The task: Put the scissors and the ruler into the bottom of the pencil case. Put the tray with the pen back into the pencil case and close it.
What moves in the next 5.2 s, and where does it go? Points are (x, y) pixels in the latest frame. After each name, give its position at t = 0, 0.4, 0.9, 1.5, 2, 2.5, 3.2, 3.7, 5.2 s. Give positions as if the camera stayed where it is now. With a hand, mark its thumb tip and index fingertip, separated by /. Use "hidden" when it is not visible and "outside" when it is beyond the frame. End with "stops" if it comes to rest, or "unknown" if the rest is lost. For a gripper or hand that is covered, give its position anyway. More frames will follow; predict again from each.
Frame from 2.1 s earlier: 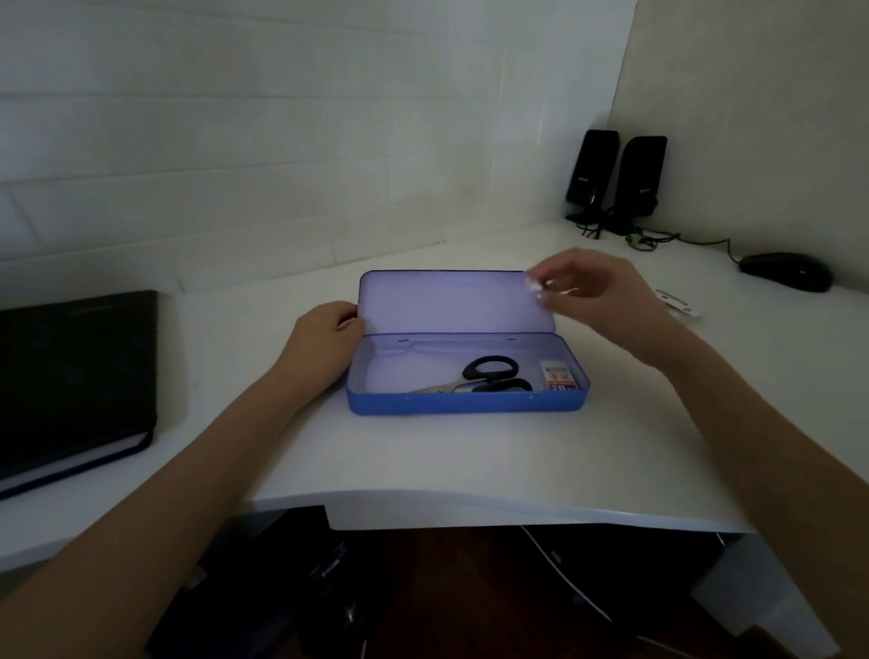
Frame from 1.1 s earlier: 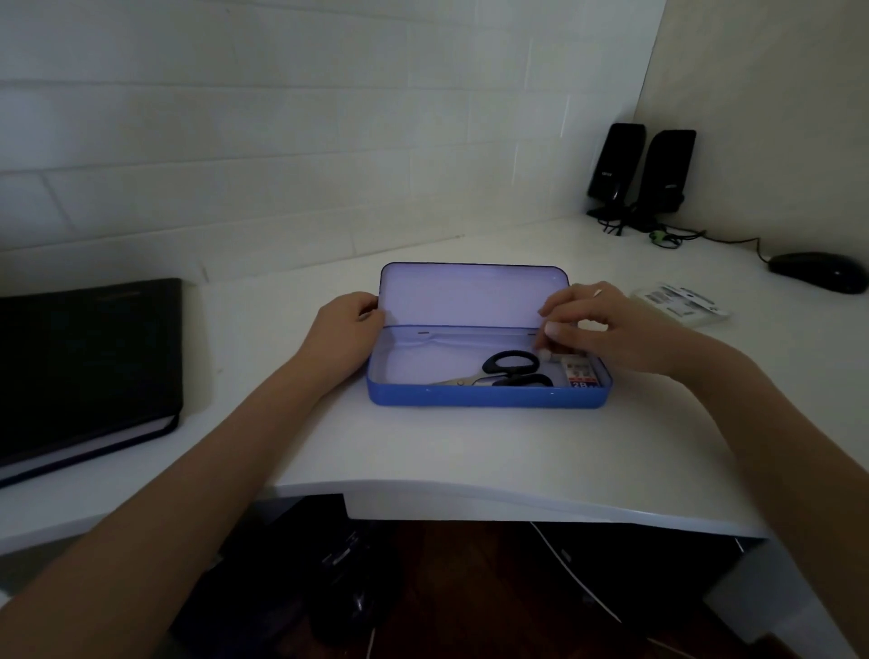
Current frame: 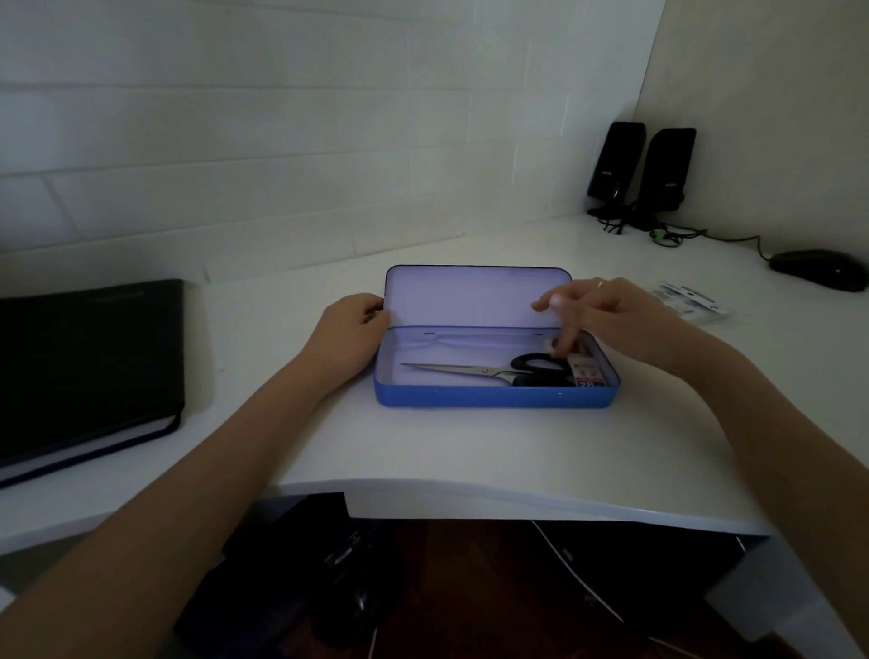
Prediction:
blue tin pencil case: (493, 356) (491, 356) (494, 356) (493, 357) (492, 357) (437, 340) (424, 337) (399, 324) (456, 341)
white printed packet: (687, 303) (657, 298) (560, 265) (422, 358) (360, 339) stops
blue pen tray: hidden hidden hidden hidden hidden (537, 288) (518, 281) (525, 245) (446, 311)
orange pencil: hidden hidden hidden hidden hidden hidden hidden (521, 246) (451, 316)
left hand: (380, 311)/(381, 332) (381, 310)/(385, 331) (383, 310)/(381, 334) (378, 310)/(379, 331) (381, 304)/(386, 314) (330, 291)/(344, 303) (316, 291)/(327, 308) (281, 306)/(304, 309) (353, 292)/(354, 314)
right hand: (547, 301)/(546, 346) (648, 312)/(672, 287) (558, 276)/(562, 247) (428, 340)/(407, 329) (491, 289)/(467, 304) (533, 306)/(532, 265) (501, 293)/(519, 283) (530, 268)/(558, 275) (466, 340)/(447, 260)

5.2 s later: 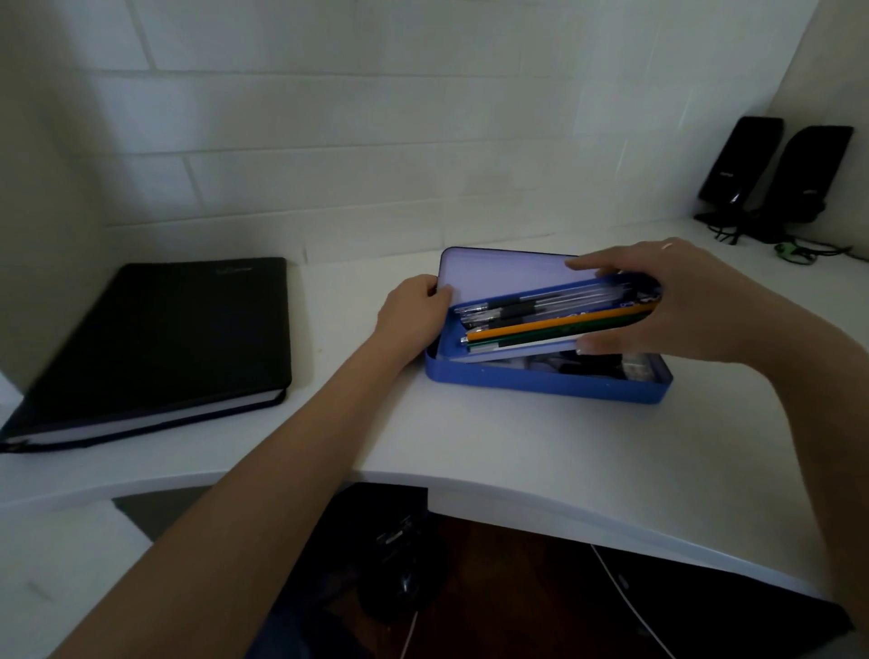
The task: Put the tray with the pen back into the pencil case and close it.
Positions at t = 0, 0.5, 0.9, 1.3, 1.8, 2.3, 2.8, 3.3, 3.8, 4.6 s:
blue tin pencil case: (546, 347) (547, 346) (545, 342) (543, 343) (567, 353) stops
blue pen tray: (551, 317) (547, 316) (547, 338) (547, 340) (570, 354) stops
clear pen with black grip: (535, 295) (521, 293) (516, 315) (516, 316) (536, 326) stops
clear pen with black grip: (540, 304) (524, 304) (517, 323) (517, 325) (537, 334) stops
clear pen with black grip: (540, 314) (526, 313) (515, 331) (516, 334) (535, 345) stops
orange pencil: (557, 322) (541, 323) (535, 344) (537, 347) (556, 359) stops
dark green pencil: (559, 332) (545, 332) (537, 352) (539, 357) (556, 369) stops
left hand: (444, 285)/(443, 307) (447, 289)/(446, 308) (443, 291)/(446, 312) (433, 290)/(435, 273) (459, 287)/(470, 277) (462, 293)/(467, 295) (473, 302)/(481, 306) (476, 302)/(482, 305) (486, 308)/(503, 306) (480, 315)/(494, 312)
right hand: (576, 351)/(556, 262) (579, 340)/(553, 266) (566, 370)/(555, 286) (570, 375)/(550, 308) (604, 405)/(575, 331) (631, 354)/(632, 348) (615, 344)/(606, 337) (615, 343)/(617, 341) (611, 330)/(612, 324) (612, 340)/(612, 340)

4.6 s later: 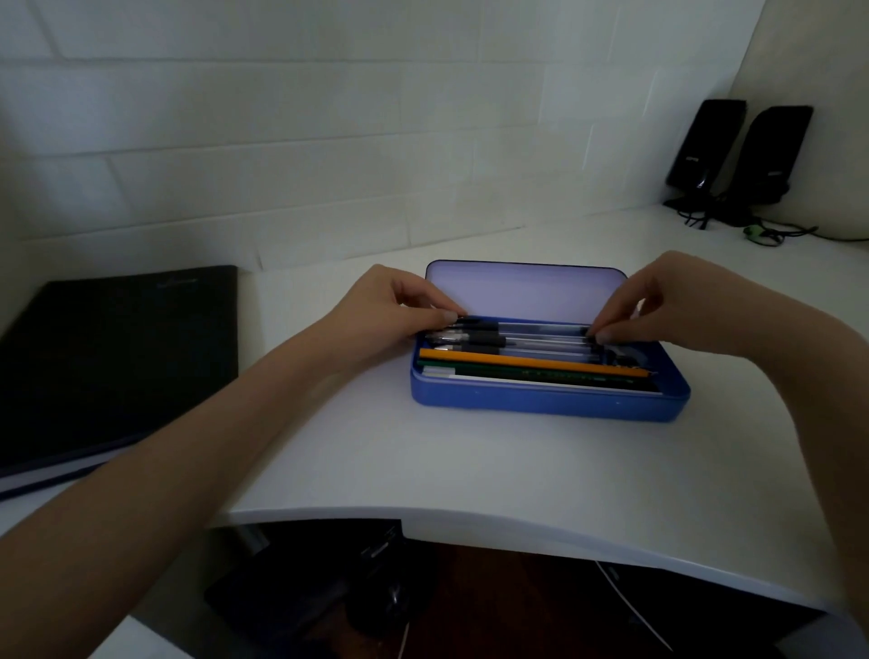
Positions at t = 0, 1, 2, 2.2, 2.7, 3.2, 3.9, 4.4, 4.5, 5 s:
left hand: (449, 318)/(464, 314) (452, 316)/(462, 317) (451, 320)/(463, 317) (451, 320)/(462, 316) (449, 321)/(462, 312) (446, 320)/(461, 315) (440, 322)/(446, 311) (437, 323)/(436, 324) (437, 325)/(439, 322) (438, 327)/(444, 320)
right hand: (589, 338)/(590, 338) (579, 323)/(612, 340) (571, 341)/(578, 337) (567, 344)/(574, 338) (574, 356)/(582, 354) (577, 360)/(578, 349) (571, 358)/(578, 353) (575, 348)/(572, 344) stops

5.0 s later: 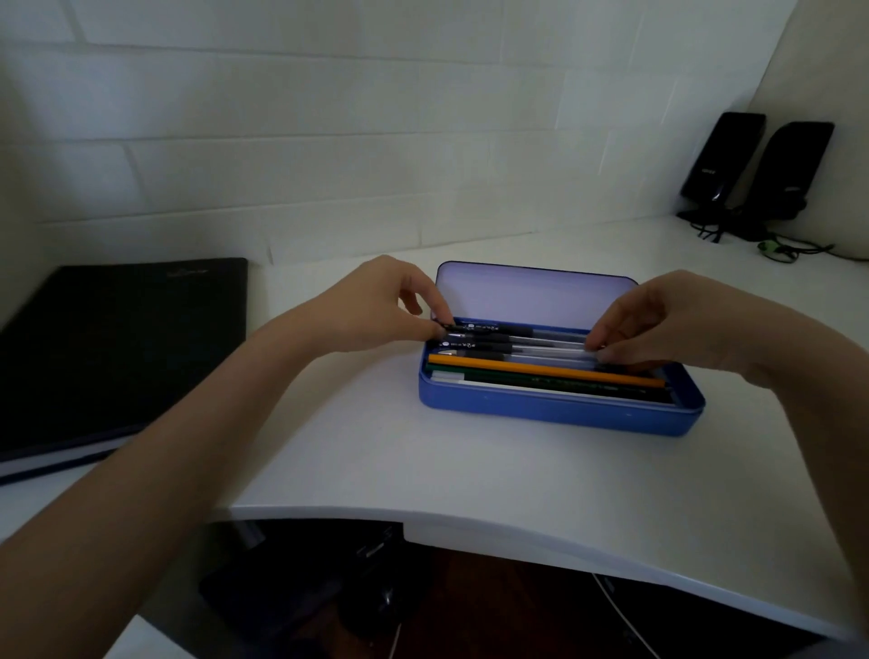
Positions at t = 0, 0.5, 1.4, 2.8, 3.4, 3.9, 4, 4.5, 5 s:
right hand: (586, 358)/(588, 353) (577, 358)/(583, 347) (589, 345)/(598, 329) (586, 366)/(589, 365) (579, 363)/(587, 360) (579, 340)/(587, 345) (578, 339)/(588, 344) (573, 345)/(590, 342) (579, 346)/(600, 351)

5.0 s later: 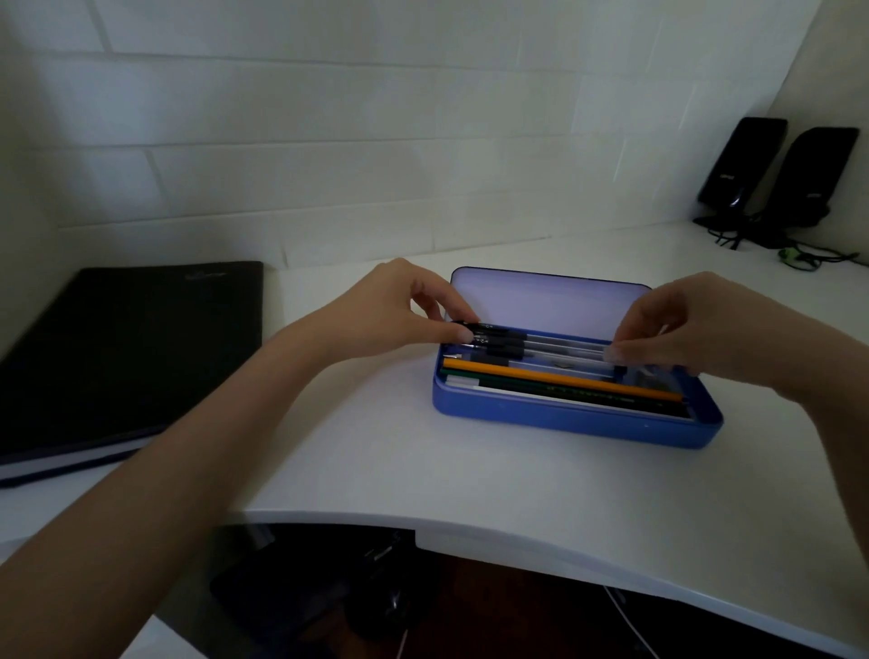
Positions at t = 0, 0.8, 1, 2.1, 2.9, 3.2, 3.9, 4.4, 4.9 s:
left hand: (472, 331)/(483, 320) (471, 335)/(480, 320) (460, 299)/(464, 299) (458, 312)/(460, 314) (475, 347)/(483, 321) (465, 343)/(479, 323) (480, 361)/(505, 313) (479, 353)/(499, 311) (468, 347)/(497, 308)
right hand: (595, 355)/(617, 361) (587, 374)/(602, 374) (588, 356)/(608, 357) (622, 364)/(630, 365) (598, 368)/(608, 356) (591, 359)/(603, 357) (588, 387)/(627, 381) (606, 378)/(665, 368) (601, 396)/(670, 379)

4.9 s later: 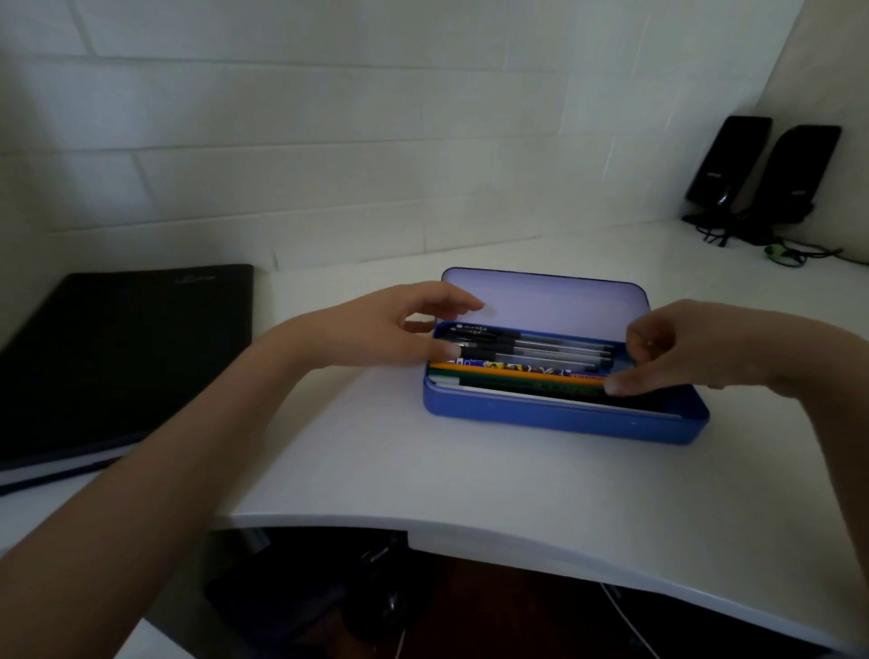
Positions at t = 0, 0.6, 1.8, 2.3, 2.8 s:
blue tin pencil case: (559, 371) (558, 368) (554, 387) (541, 395) (486, 369)
left hand: (459, 347)/(487, 308) (451, 322)/(446, 279) (482, 335)/(492, 317) (496, 361)/(500, 320) (480, 404)/(453, 324)
right hand: (590, 394)/(657, 376) (642, 276)/(643, 273) (565, 322)/(601, 348) (555, 395)/(557, 341) (473, 386)/(460, 326)

